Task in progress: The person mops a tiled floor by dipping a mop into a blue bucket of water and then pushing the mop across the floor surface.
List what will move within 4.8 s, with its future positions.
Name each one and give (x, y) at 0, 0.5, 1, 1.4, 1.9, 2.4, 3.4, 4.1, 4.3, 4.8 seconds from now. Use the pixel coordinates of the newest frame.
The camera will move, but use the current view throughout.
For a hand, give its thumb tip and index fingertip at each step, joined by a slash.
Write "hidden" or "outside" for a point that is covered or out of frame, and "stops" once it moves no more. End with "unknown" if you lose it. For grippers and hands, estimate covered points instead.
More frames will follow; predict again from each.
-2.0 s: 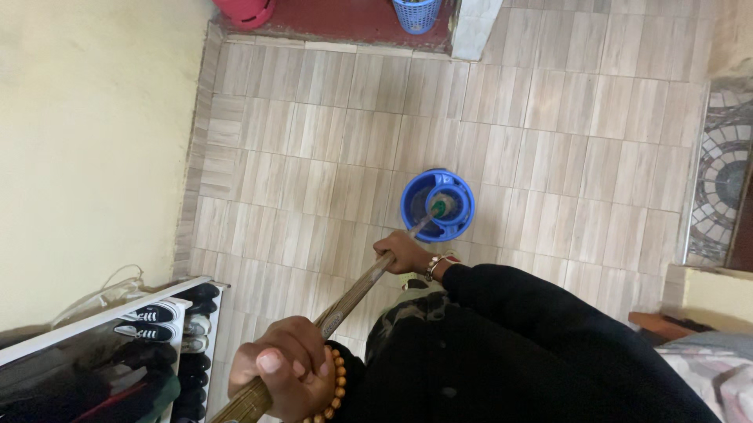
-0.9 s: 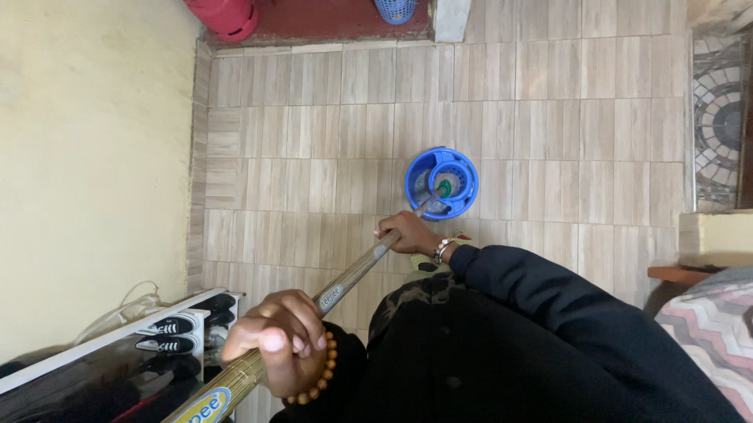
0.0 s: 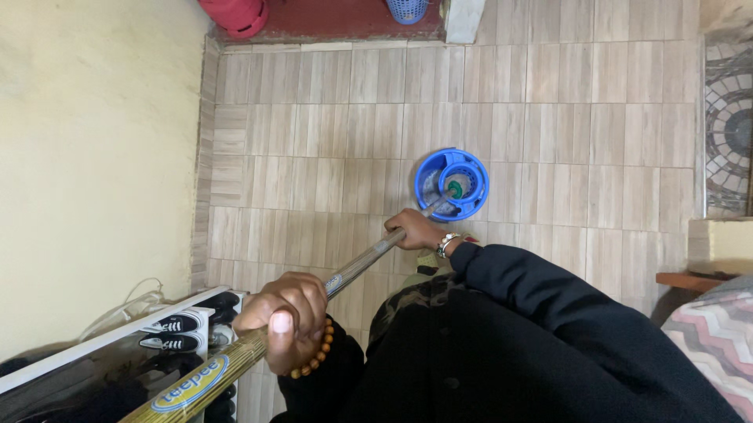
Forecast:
string mop with wooden handle: (392, 240) (394, 238) (396, 241) (401, 249) (423, 247) (458, 243) (480, 153) (456, 138) (459, 132) (499, 122)
left hand: (285, 314)/(292, 332) (268, 301)/(280, 315) (260, 314)/(281, 324) outside/(216, 391) outside outside (411, 259)/(404, 265) (475, 182)/(461, 183) (477, 167)/(466, 167) (551, 143)/(538, 136)
right hand: (389, 240)/(399, 236) (393, 238)/(401, 234) (394, 239)/(397, 236) (392, 249)/(392, 245) (404, 241)/(412, 241) (429, 234)/(443, 236) (452, 151)/(459, 153) (431, 141)/(436, 138) (437, 137)/(440, 133) (464, 129)/(467, 124)

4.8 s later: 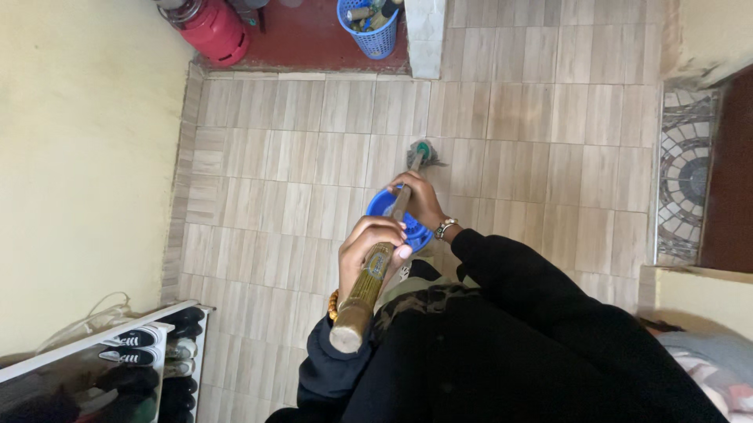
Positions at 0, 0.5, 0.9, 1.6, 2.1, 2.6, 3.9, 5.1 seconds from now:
string mop with wooden handle: (402, 199) (467, 198) (494, 183) (486, 162) (485, 151) (532, 128) (699, 88) (628, 106)
left hand: (414, 246)/(400, 240) (502, 202)/(498, 193) (526, 190)/(519, 167) (492, 175)/(476, 146) (489, 163)/(490, 154) (509, 134)/(503, 126) (676, 114)/(665, 87) (608, 134)/(608, 131)
right hand: (391, 190)/(393, 185) (450, 192)/(447, 182) (474, 189)/(476, 172) (474, 135)/(477, 139) (486, 132)/(484, 123) (650, 72)/(623, 105) outside outside

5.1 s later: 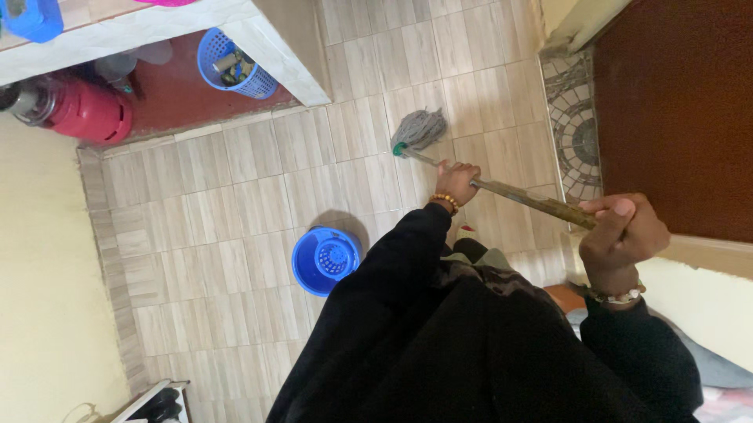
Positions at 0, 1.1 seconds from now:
string mop with wooden handle: (471, 181) (458, 148)
left hand: (478, 181)/(477, 178) (462, 151)/(451, 146)
right hand: (625, 199)/(597, 205) (576, 76)/(571, 95)

